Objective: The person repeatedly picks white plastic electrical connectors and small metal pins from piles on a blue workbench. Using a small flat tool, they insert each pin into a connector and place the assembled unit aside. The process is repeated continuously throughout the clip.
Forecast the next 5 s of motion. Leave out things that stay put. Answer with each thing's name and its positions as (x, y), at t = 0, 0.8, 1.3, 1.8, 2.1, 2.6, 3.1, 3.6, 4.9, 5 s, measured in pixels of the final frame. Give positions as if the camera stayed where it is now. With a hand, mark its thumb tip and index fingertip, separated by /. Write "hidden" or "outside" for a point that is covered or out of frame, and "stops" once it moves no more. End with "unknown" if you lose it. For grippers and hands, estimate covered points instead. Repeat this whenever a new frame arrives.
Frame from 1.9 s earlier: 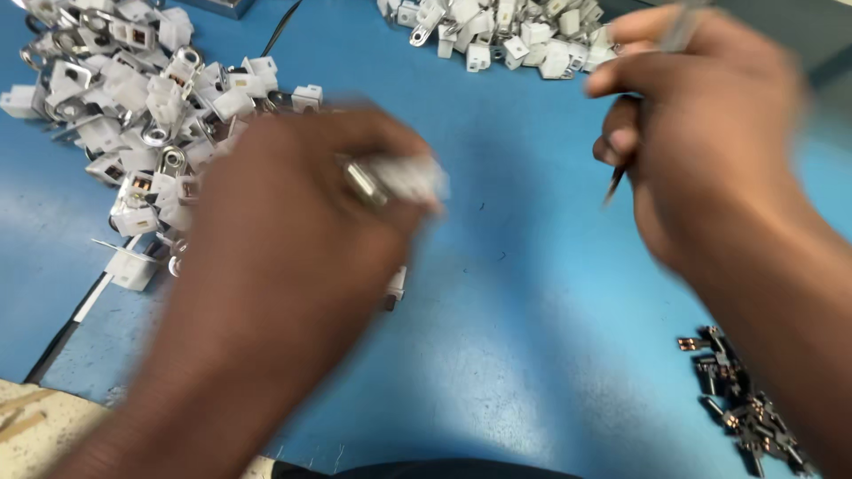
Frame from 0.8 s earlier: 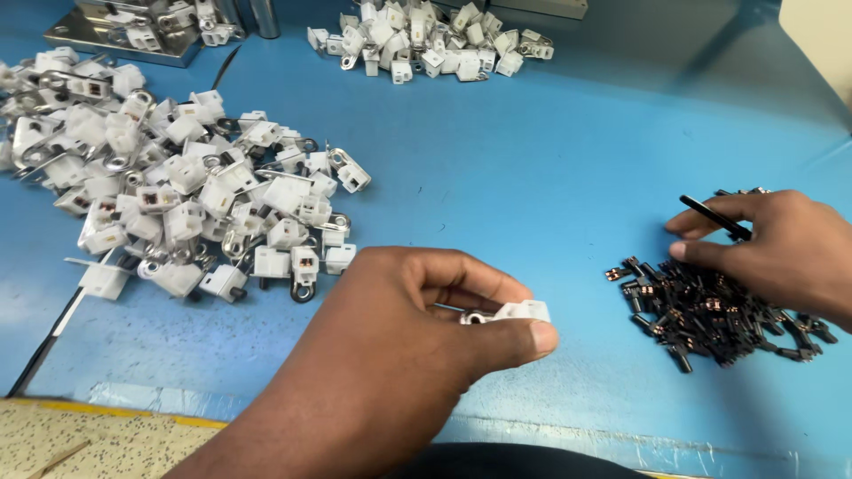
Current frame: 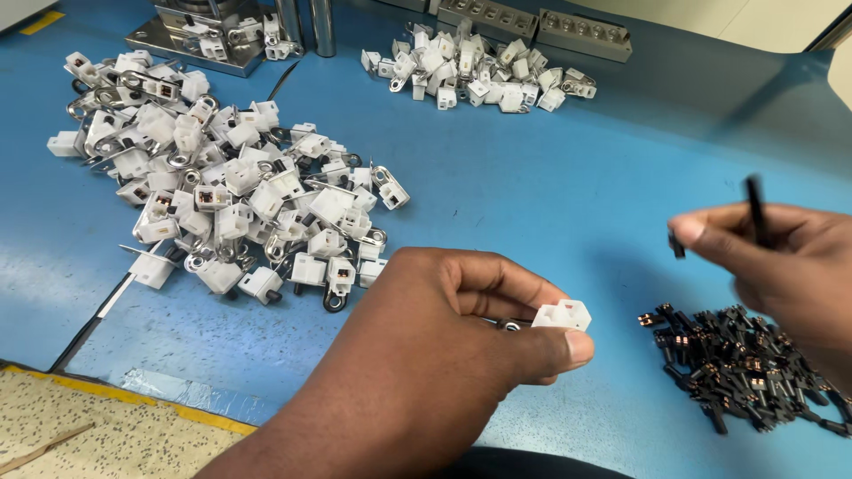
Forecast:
black tweezers: (762, 239) (667, 266) (560, 210) (548, 224) (618, 216) (612, 245) (617, 128) (483, 94) (724, 272) (705, 276)
white connector with metal tab: (556, 318) (528, 292) (493, 311) (483, 280) (488, 256) (483, 251) (501, 267) (266, 129) hidden hidden
small black pin with copper contacts: (676, 243) (547, 224) (477, 208) (494, 220) (509, 230) (500, 243) hidden hidden hidden hidden
left hand: (581, 347)/(561, 342) (552, 315)/(544, 311) (515, 336)/(504, 331) (502, 294)/(492, 300) (506, 275)/(486, 281) (495, 281)/(476, 271) (522, 288)/(506, 278) (287, 150)/(273, 107) (553, 325)/(547, 328) (546, 328)/(534, 323)
right hand: (685, 239)/(685, 250) (654, 204)/(609, 196) (511, 223)/(516, 209) (499, 227)/(515, 215) (529, 212)/(544, 210) (612, 184)/(579, 176) (558, 95)/(550, 80) (464, 116)/(471, 99) (674, 290)/(673, 284) (669, 285)/(670, 276)

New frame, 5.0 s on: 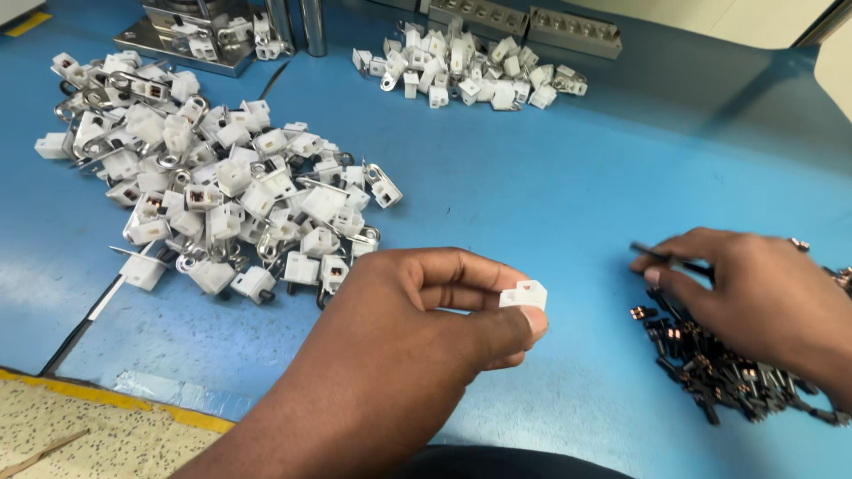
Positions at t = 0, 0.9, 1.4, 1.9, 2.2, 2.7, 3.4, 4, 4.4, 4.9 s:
black tweezers: (695, 267) (626, 282) (652, 130) (582, 141) (570, 164) (552, 198) (788, 334) (645, 274) (663, 279) (676, 277)
white connector with metal tab: (523, 297) (500, 275) (517, 263) (385, 209) (257, 169) hidden hidden hidden hidden hidden
white connector with metal tab: hidden hidden hidden hidden hidden (455, 220) (565, 433) (497, 336) (527, 313) (522, 276)
small black pin with copper contacts: hidden (522, 270) (533, 257) hidden hidden hidden hidden hidden hidden hidden
small black pin with copper contacts: hidden hidden hidden hidden hidden hidden (642, 308) (606, 285) (578, 267) (543, 268)
left hand: (536, 319)/(525, 315) (533, 294)/(517, 286) (547, 286)/(518, 286) (408, 229)/(401, 212) (271, 184)/(271, 153) (440, 248)/(422, 251) (569, 454)/(583, 424) (523, 374)/(532, 330) (526, 288)/(516, 316) (556, 312)/(520, 308)
right hand: (660, 277)/(660, 268) (554, 277)/(543, 265) (666, 116)/(649, 100) (575, 122)/(566, 104) (404, 72)/(402, 48) (523, 235)/(525, 237) (689, 337)/(697, 322) (596, 296)/(607, 290) (607, 256)/(592, 260) (571, 256)/(572, 239)

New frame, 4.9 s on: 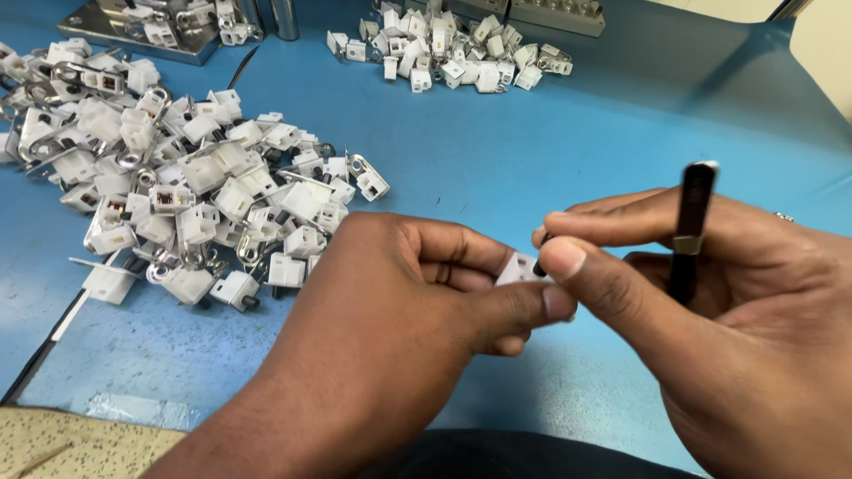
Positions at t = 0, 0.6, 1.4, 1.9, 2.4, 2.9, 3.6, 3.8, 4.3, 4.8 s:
black tweezers: (684, 266) (636, 226) (633, 131) (569, 212) (533, 256) (674, 262) (647, 261) (694, 225) (621, 260) (658, 121)
white connector with metal tab: (522, 271) (514, 283) (509, 272) (208, 110) (194, 171) stops
white connector with metal tab: hidden hidden hidden hidden (457, 224) (557, 295) (536, 295) (532, 283) (499, 274) (521, 244)
small black pin with copper contacts: (542, 261) (517, 275) hidden hidden hidden hidden hidden hidden hidden hidden
small black pin with copper contacts: hidden hidden hidden hidden hidden hidden hidden (574, 236) (516, 269) hidden
left hand: (559, 307)/(518, 303) (541, 314)/(507, 307) (539, 300)/(517, 314) (250, 144)/(194, 136) (475, 225)/(454, 231) (594, 320)/(565, 322) (565, 313)/(539, 317) (558, 308)/(536, 316) (514, 296)/(497, 303) (541, 272)/(516, 273)
right hand: (573, 249)/(572, 230) (624, 190)/(585, 185) (585, 155)/(565, 147) (396, 95)/(418, 69) (511, 219)/(506, 269) (620, 296)/(642, 286) (605, 291)/(616, 294) (579, 210)/(578, 201) (574, 250)/(558, 241) (623, 74)/(591, 72)

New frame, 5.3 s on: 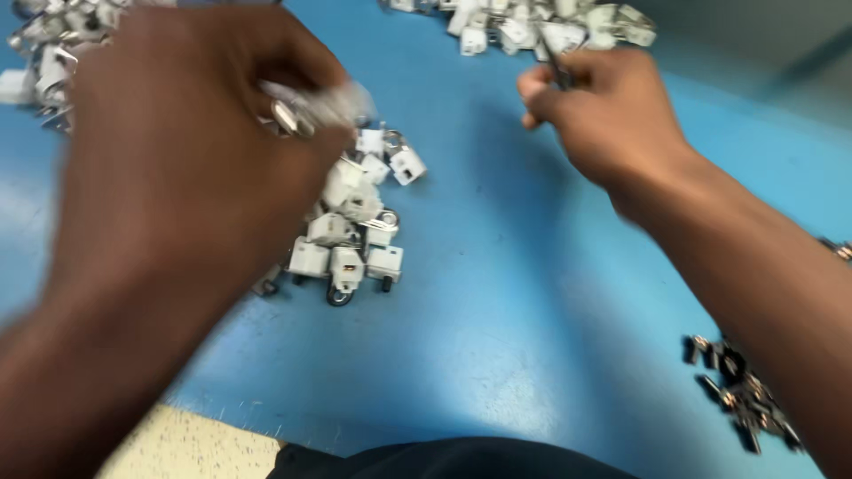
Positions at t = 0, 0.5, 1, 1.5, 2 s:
black tweezers: (559, 73) (486, 29) (509, 41) (603, 254) (733, 340)
white connector with metal tab: (319, 106) (255, 103) hidden hidden hidden
white connector with metal tab: hidden (471, 39) (479, 50) (510, 258) (595, 382)
left hand: (327, 131)/(323, 86) (315, 110)/(280, 55) (472, 192)/(456, 127) (539, 293)/(532, 248) (640, 448)/(576, 410)
right hand: (539, 95)/(531, 87) (473, 50)/(478, 18) (485, 77)/(486, 33) (565, 272)/(544, 281) (689, 349)/(704, 344)

